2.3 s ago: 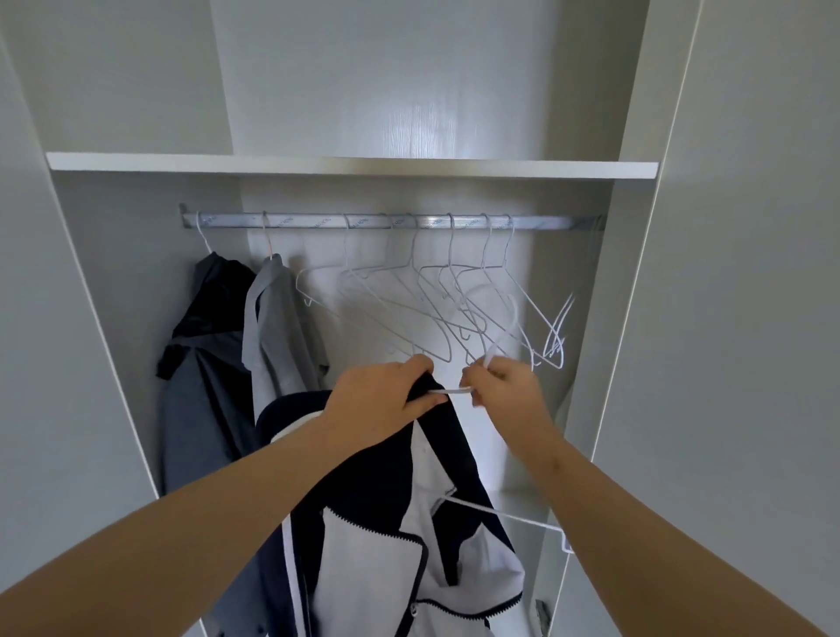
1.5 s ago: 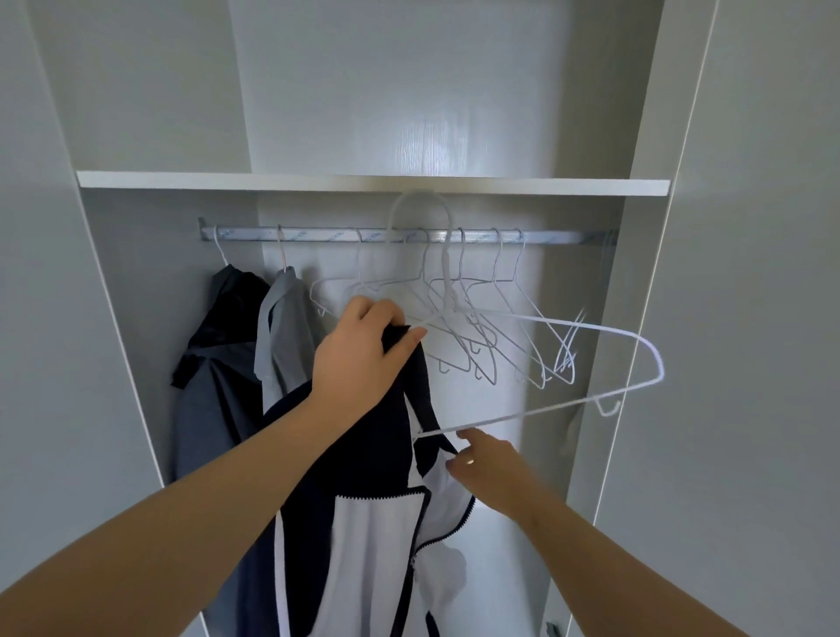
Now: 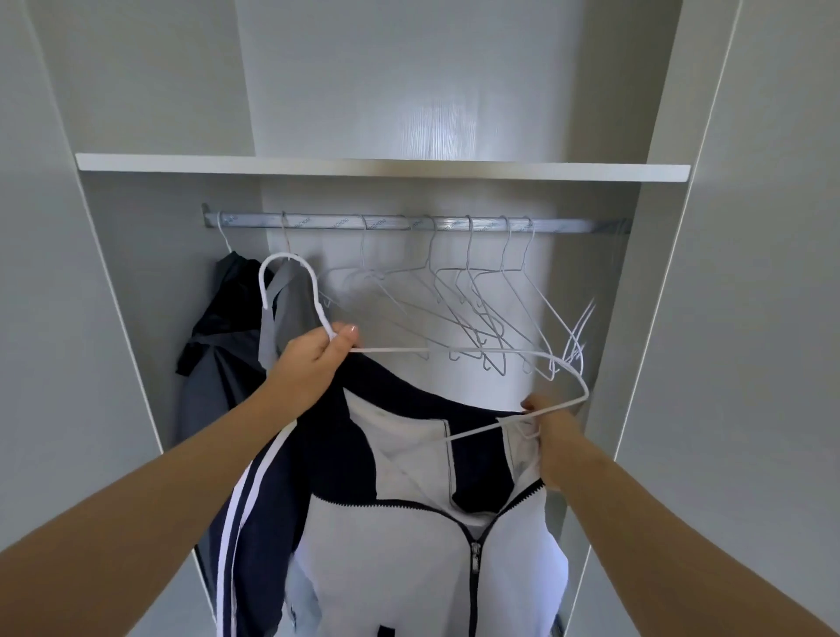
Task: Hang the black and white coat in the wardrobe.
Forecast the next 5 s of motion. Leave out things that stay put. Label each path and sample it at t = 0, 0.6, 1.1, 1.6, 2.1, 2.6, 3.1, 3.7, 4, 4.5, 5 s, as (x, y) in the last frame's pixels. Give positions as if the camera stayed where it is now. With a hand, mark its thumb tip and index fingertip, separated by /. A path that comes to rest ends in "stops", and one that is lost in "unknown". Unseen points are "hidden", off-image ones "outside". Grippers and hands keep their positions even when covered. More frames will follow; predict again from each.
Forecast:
black and white coat: (400, 512) (392, 518) (377, 519) (407, 525) (432, 514) (440, 517) (451, 524) (457, 490) (397, 414) (315, 314) (301, 324)
white clothes hanger: (344, 349) (345, 362) (377, 373) (391, 367) (425, 376) (479, 378) (475, 386) (433, 378) (369, 313) (298, 226) (279, 241)
left hand: (353, 328)/(352, 358) (346, 346)/(344, 362) (372, 354)/(360, 371) (393, 348)/(383, 372) (384, 391)/(371, 392) (410, 383)/(388, 388) (423, 398)/(409, 387) (363, 375)/(373, 382) (322, 335)/(331, 340) (291, 273)/(295, 277) (278, 302)/(285, 300)
right hand: (516, 405)/(528, 418) (512, 406)/(541, 438) (458, 388)/(475, 414) (476, 365)/(494, 410) (500, 361)/(527, 411) (515, 370)/(536, 408) (524, 388)/(545, 415) (450, 405)/(447, 424) (396, 350)/(386, 362) (331, 263)/(322, 268) (312, 278)/(306, 284)

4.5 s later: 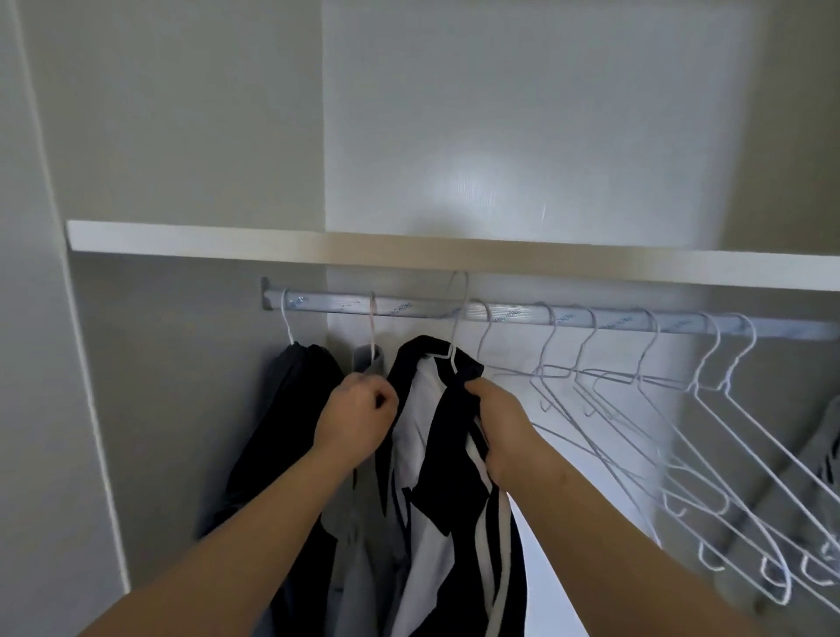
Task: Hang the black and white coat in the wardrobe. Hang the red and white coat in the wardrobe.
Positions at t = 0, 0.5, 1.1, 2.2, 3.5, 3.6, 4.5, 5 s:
black and white coat: (449, 493) (404, 483) (382, 516) outside hidden hidden hidden hidden
white clothes hanger: (451, 355) (393, 359) (393, 352) (431, 464) hidden hidden hidden hidden
left hand: (389, 393)/(393, 397) (360, 429)/(369, 424) (337, 432)/(356, 420) outside unknown
right hand: (459, 386)/(448, 398) (412, 394)/(404, 404) (385, 422)/(389, 408) outside unknown

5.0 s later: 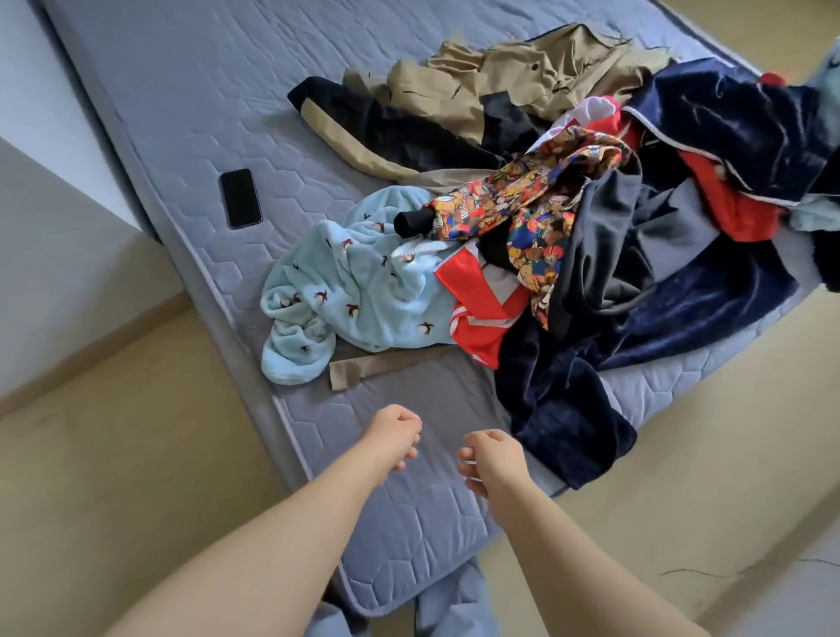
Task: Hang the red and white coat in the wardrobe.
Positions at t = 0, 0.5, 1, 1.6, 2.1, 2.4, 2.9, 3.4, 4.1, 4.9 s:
red and white coat: (480, 302) (479, 297) (483, 288) (321, 251) (98, 258) outside hidden hidden hidden hidden
left hand: (410, 419)/(420, 424) (474, 317)/(468, 318) (448, 307)/(444, 305) (164, 201)/(173, 177) outside unknown
right hand: (473, 448)/(465, 445) (511, 406)/(508, 400) (500, 350)/(495, 342) (362, 245)/(350, 227) outside unknown

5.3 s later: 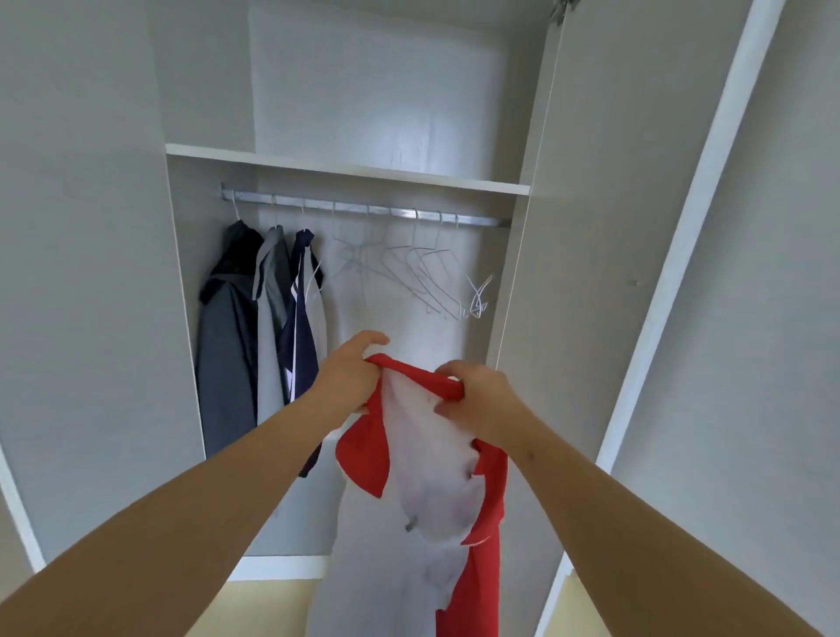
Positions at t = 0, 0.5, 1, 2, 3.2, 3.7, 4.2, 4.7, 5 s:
red and white coat: (420, 506) (331, 391) (339, 337) (284, 321) (299, 317) (316, 325) (365, 347) (393, 346) (367, 343)
white clothes hanger: (333, 239) (333, 239) (333, 239) (333, 239) (324, 220) (334, 241) (378, 275) (423, 287) (450, 287)
left hand: (369, 364)/(393, 343) (312, 295)/(307, 302) (300, 274)/(307, 273) (276, 275)/(278, 273) (293, 265)/(296, 265) (309, 262)/(313, 259) (361, 275)/(366, 262) (387, 275)/(388, 253) (356, 266)/(358, 268)
right hand: (442, 400)/(429, 375) (404, 323)/(391, 319) (351, 291)/(343, 286) (306, 263)/(322, 267) (326, 239)/(322, 236) (350, 280)/(358, 283) (408, 312)/(428, 315) (411, 273)/(422, 289) (439, 273)/(433, 286)

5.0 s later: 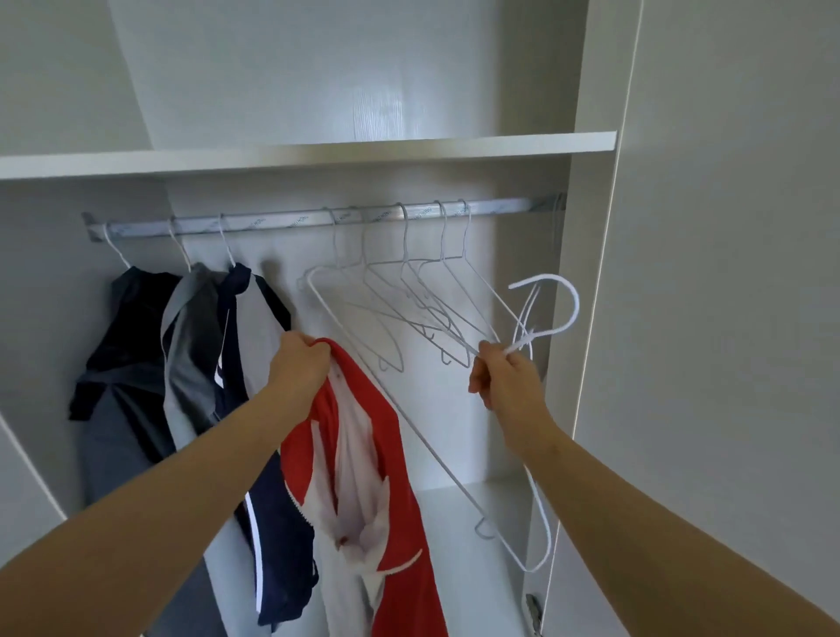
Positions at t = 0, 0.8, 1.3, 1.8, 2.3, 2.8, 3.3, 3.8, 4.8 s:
red and white coat: (361, 499) (285, 487) (354, 512) (367, 526) (322, 489) (337, 490) (361, 492) (369, 498) (319, 496)
white clothes hanger: (499, 357) (474, 372) (441, 390) (465, 378) (382, 267) (324, 277) (333, 304) (308, 328) (240, 327)
left hand: (316, 347)/(322, 348) (271, 329)/(275, 340) (393, 348)/(401, 342) (423, 383)/(404, 378) (343, 297)/(358, 298) (297, 301)/(311, 329) (309, 326)/(333, 330) (315, 304)/(328, 317) (245, 309)/(234, 309)
right hand: (480, 344)/(475, 381) (455, 366)/(470, 392) (425, 391)/(442, 418) (444, 365)/(455, 397) (406, 428)/(427, 401) (445, 403)/(432, 400) (504, 335)/(489, 342) (485, 331)/(466, 363) (434, 377)/(432, 369)

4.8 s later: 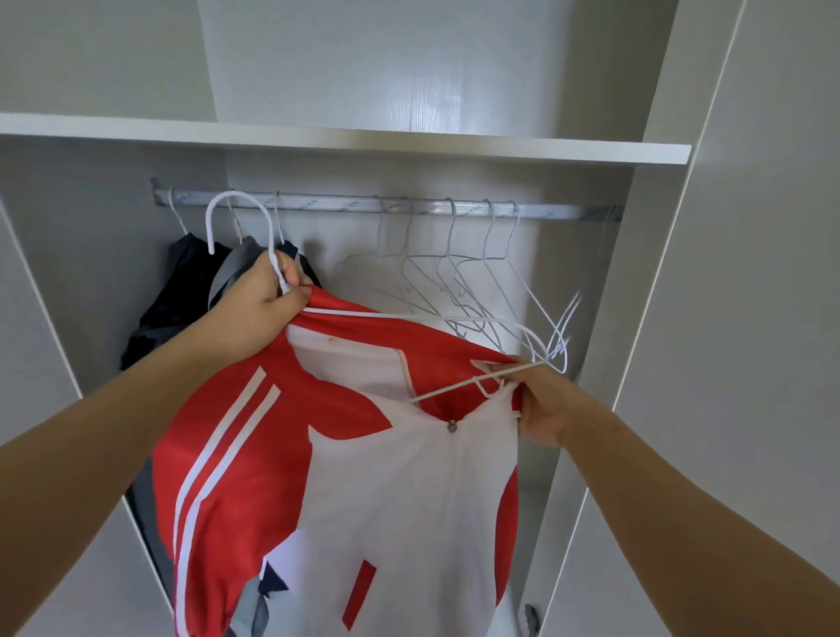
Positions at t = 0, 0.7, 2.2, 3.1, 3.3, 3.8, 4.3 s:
red and white coat: (354, 473) (377, 485) (400, 495) (434, 508) (425, 500) (440, 526) (385, 445)
white clothes hanger: (294, 302) (324, 318) (361, 346) (437, 364) (434, 348) (428, 391) (354, 337)
left hand: (304, 285)/(295, 283) (336, 295)/(330, 295) (369, 324)/(360, 328) (402, 369)/(401, 369) (394, 351)/(393, 348) (365, 373)/(371, 373) (300, 338)/(316, 338)
right hand: (477, 373)/(474, 365) (510, 367)/(514, 381) (463, 372)/(458, 396) (474, 341)/(485, 392) (492, 346)/(499, 395) (490, 402)/(491, 413) (394, 366)/(387, 373)

